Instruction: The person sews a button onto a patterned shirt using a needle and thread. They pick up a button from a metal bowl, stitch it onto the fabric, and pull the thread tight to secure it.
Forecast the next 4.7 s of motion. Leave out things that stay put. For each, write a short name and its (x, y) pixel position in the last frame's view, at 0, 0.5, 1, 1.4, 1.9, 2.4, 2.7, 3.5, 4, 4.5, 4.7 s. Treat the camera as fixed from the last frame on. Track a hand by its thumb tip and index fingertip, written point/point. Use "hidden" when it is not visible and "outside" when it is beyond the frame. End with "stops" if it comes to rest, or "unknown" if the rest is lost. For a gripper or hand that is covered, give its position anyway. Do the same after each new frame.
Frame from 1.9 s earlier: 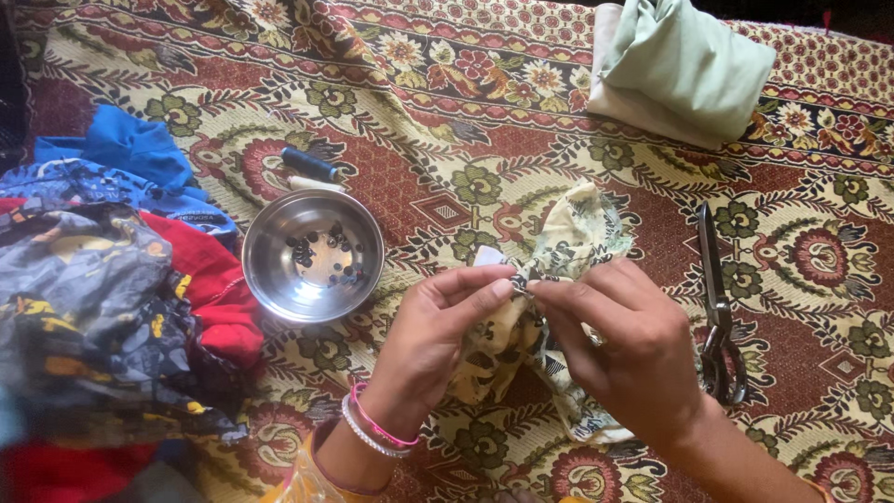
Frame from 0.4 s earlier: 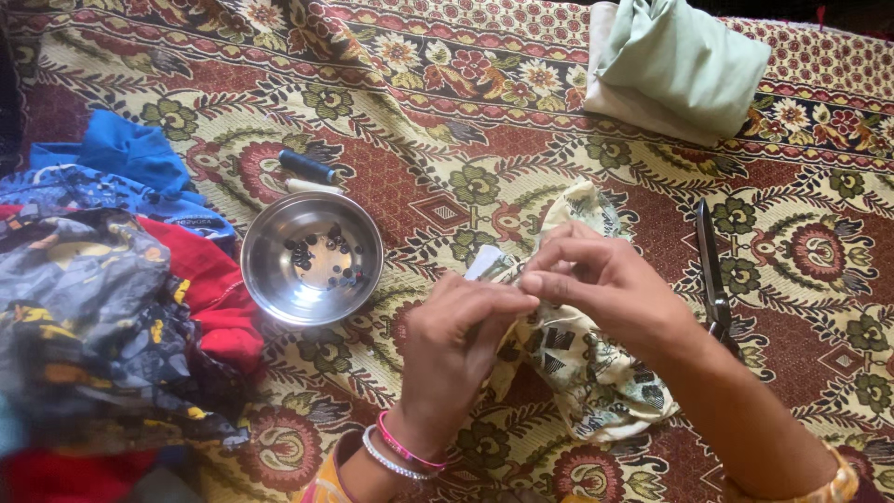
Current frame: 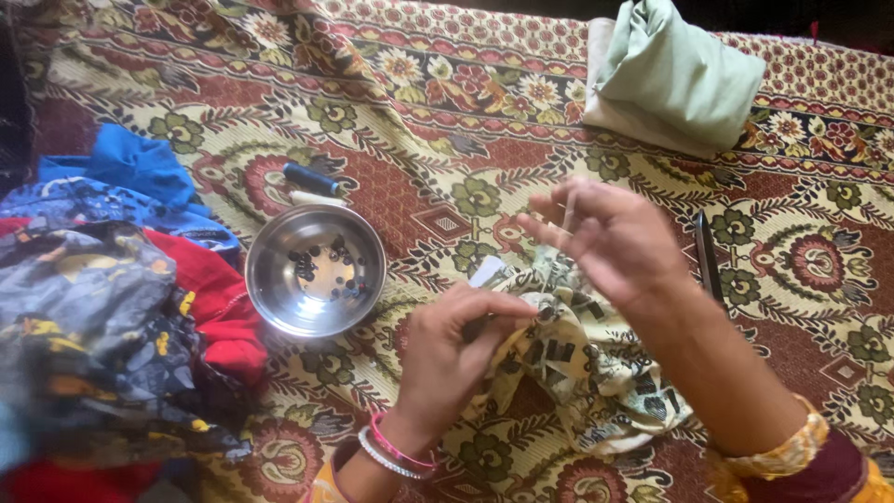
cream patterned shirt: (576, 349) (587, 329) (586, 329) (587, 346) (573, 352) (571, 354) (571, 355) (569, 355) (566, 355) stops
needle with white thread: (567, 224) (646, 216) (628, 234) (554, 271) (555, 301) (552, 305) (551, 310) (541, 309) stops
small dark button: hidden (550, 320) (571, 339) (558, 318) (556, 320) (552, 324) (553, 329) (546, 324) stops
left hand: (515, 311)/(528, 305) (533, 320)/(541, 304) (553, 339)/(543, 308) (547, 329)/(533, 295) (541, 329)/(520, 292) (539, 333)/(518, 293) (541, 338)/(522, 302) (537, 337)/(522, 310) (536, 335)/(521, 309) stops
right hand: (578, 183)/(569, 196) (691, 123)/(690, 131) (647, 152)/(647, 160) (586, 254)/(570, 236) (566, 304)/(560, 307) (566, 312)/(560, 313) (566, 315)/(560, 316) (563, 305)/(554, 312) (561, 312)/(556, 313) stops

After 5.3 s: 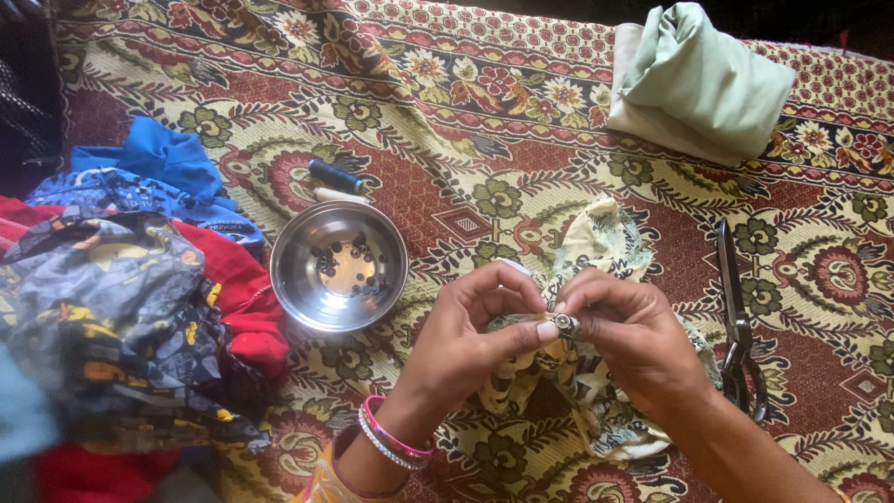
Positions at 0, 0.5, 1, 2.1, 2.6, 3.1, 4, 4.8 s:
cream patterned shirt: (578, 358) (582, 362) (582, 362) (584, 328) (586, 331) (582, 337) (594, 314) (669, 391)
needle with white thread: (557, 310) (570, 318) (563, 309) (535, 405) (590, 446) (563, 297) (571, 291) outside
small dark button: (564, 323) (573, 334) (572, 329) hidden (491, 256) (535, 267) (567, 282) hidden
left hand: (551, 333)/(535, 308) (554, 343)/(556, 322) (554, 334)/(554, 314) (510, 280)/(502, 271) (474, 259)/(462, 251) (518, 282)/(515, 261) (548, 301)/(544, 282) (575, 294)/(566, 284)
right hand: (575, 323)/(572, 315) (584, 323)/(581, 323) (587, 324)/(577, 319) (556, 430)/(555, 436) (607, 472)/(613, 482) (574, 317)/(565, 305) (572, 301)/(583, 282) outside

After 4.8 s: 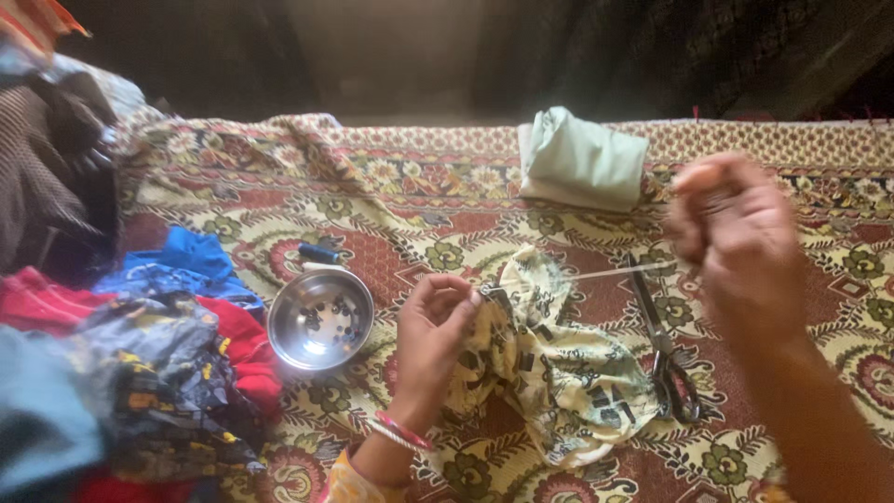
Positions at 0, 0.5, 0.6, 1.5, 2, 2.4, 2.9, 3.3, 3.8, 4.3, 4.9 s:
cream patterned shirt: (552, 363) (558, 369) (557, 366) (522, 318) (519, 312) (521, 320) (528, 336) (538, 336) (528, 328) (527, 326) (526, 314)
needle with white thread: (664, 264) (696, 222) (591, 254) (518, 257) (516, 259) (513, 270) (533, 264) (537, 273) (519, 273) stops
small dark button: hidden hidden hidden hidden (509, 249) (498, 252) (504, 262) (510, 270) (516, 280) (519, 278) hidden
left hand: (476, 298)/(468, 291) (495, 279)/(483, 273) (501, 275)/(489, 267) (503, 260)/(487, 248) (497, 247)/(485, 246) (483, 248)/(467, 238) (482, 276)/(467, 282) (509, 308)/(499, 298) (510, 291)/(521, 286) (516, 292)/(516, 276) (495, 288)/(501, 258)
right hand: (708, 179)/(696, 193) (700, 222)/(697, 225) (608, 261)/(600, 252) (523, 265)/(524, 262) (522, 265)/(520, 268) (537, 269)/(536, 257) (542, 269)/(537, 264) (548, 284)/(543, 278) (534, 287)/(526, 266) (532, 292)/(525, 270) (522, 281)/(519, 283)

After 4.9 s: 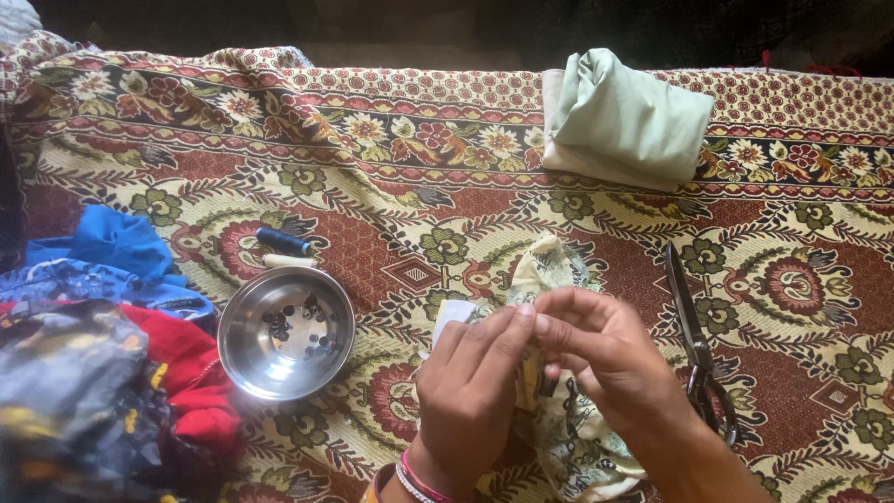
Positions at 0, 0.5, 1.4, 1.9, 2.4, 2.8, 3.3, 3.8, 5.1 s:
cream patterned shirt: (556, 388) (576, 385) (574, 379) (592, 390) (577, 405) (591, 389) (589, 383) (590, 385) (557, 367)
needle with white thread: (532, 314) (534, 307) (605, 275) (540, 317) (564, 372) (595, 325) (589, 323) (584, 320) (584, 329)
small dark button: hidden hidden (592, 381) (587, 362) (582, 342) (578, 326) (574, 325) (574, 327) (490, 261)
left hand: (510, 344)/(521, 306) (527, 333)/(540, 318) (567, 389)/(591, 367) (528, 342)/(528, 350) (563, 335)/(560, 347) (576, 348)/(583, 337) (572, 350)/(580, 340) (577, 354)/(578, 347) (496, 277)/(503, 292)
right hand: (542, 321)/(534, 315) (537, 307)/(536, 306) (630, 184)/(623, 185) (587, 290)/(554, 305) (584, 389)/(583, 368) (646, 334)/(651, 309) (627, 339)/(616, 312) (605, 335)/(597, 317) (615, 348)/(603, 351)

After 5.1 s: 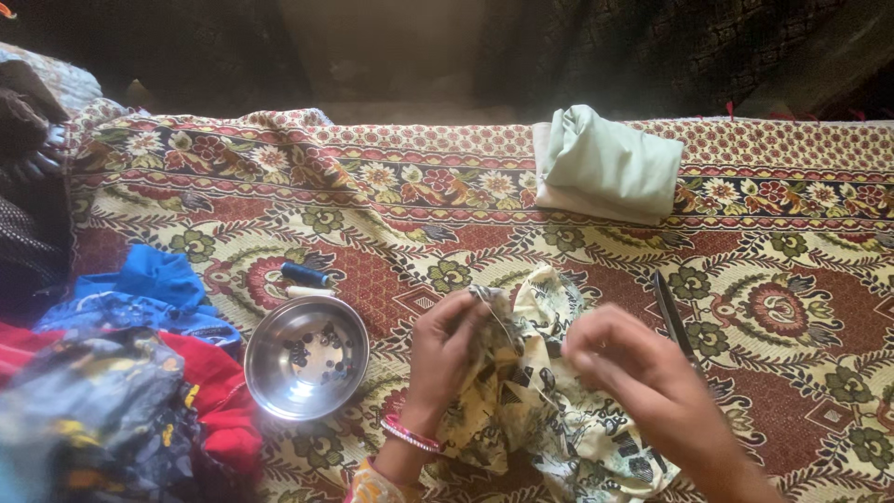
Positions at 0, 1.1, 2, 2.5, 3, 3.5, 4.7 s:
cream patterned shirt: (545, 391) (545, 392) (559, 387) (555, 386) (547, 383) (558, 391) (586, 387)
black scissors: (675, 324) (675, 324) (675, 324) (675, 324) (675, 324) (675, 324) (685, 357)
needle with white thread: (562, 349) (532, 325) (723, 339) (759, 330) (731, 353) (762, 376) (492, 334)
small dark button: (481, 293) (512, 312) (491, 302) (459, 290) hidden hidden (509, 294)
left hand: (486, 307)/(493, 321) (521, 336)/(530, 319) (496, 314)/(502, 308) (463, 303)/(467, 293) (421, 287)/(434, 297) (475, 311)/(464, 318) (488, 303)/(494, 308)
right hand: (589, 365)/(580, 369) (545, 335)/(542, 323) (845, 288)/(833, 298) (857, 332)/(844, 336) (793, 325)/(777, 326) (849, 328)/(841, 328) (710, 422)/(686, 418)

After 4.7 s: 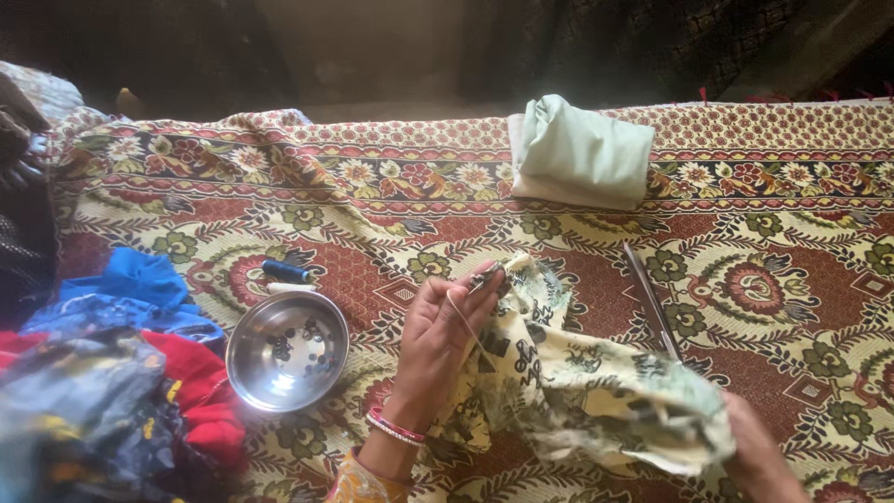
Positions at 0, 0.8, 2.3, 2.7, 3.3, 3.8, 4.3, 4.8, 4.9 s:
cream patterned shirt: (566, 370) (534, 380) (541, 386) stops
black scissors: (666, 338) (547, 367) (632, 321) (639, 333) stops
needle with white thread: (464, 319) (447, 313) (460, 306) (492, 318) (527, 315) (535, 358) (547, 377) (502, 338) (494, 329)
left hand: (458, 289)/(465, 294) (436, 284)/(449, 287) (466, 294)/(469, 299) (494, 306)/(499, 309) (520, 328)/(520, 326) (531, 368)/(523, 361) (543, 391)/(530, 373) (494, 346)/(486, 337) (486, 339)/(479, 330)
right hand: (696, 403)/(674, 400) (611, 442)/(583, 427) (631, 347)/(638, 319) (518, 324)/(513, 292) (544, 315)/(523, 300) (535, 355)/(555, 354) (545, 353)/(573, 354) (480, 318)/(523, 324) (479, 322)/(512, 311)

